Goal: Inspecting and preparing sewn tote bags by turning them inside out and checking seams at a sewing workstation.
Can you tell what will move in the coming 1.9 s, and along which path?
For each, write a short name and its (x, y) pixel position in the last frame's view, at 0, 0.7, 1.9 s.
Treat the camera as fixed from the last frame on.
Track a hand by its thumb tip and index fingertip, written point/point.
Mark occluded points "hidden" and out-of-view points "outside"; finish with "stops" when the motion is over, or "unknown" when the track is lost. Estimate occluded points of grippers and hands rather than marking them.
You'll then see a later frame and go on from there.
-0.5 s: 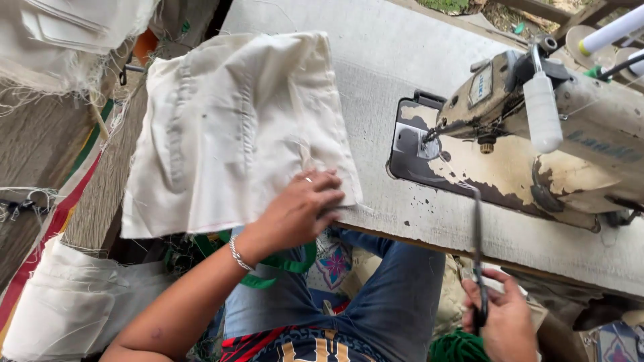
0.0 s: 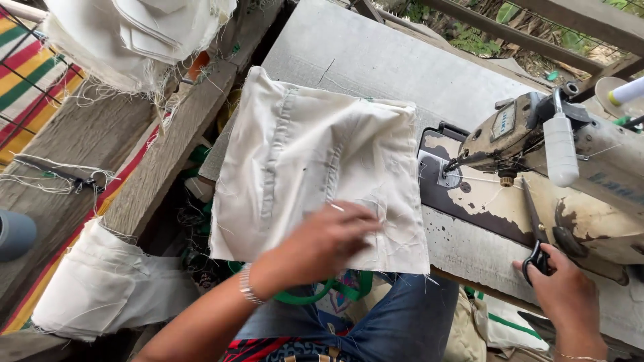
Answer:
white tote bag with green handles: (320, 179) (337, 182) (325, 215)
black-handled scissors: (538, 235) (554, 238) (554, 238)
left hand: (370, 248)/(382, 230) (224, 178)/(212, 170) (239, 117)/(237, 109)
right hand: (520, 260)/(541, 248) (470, 252)/(470, 243) (448, 234)/(459, 246)

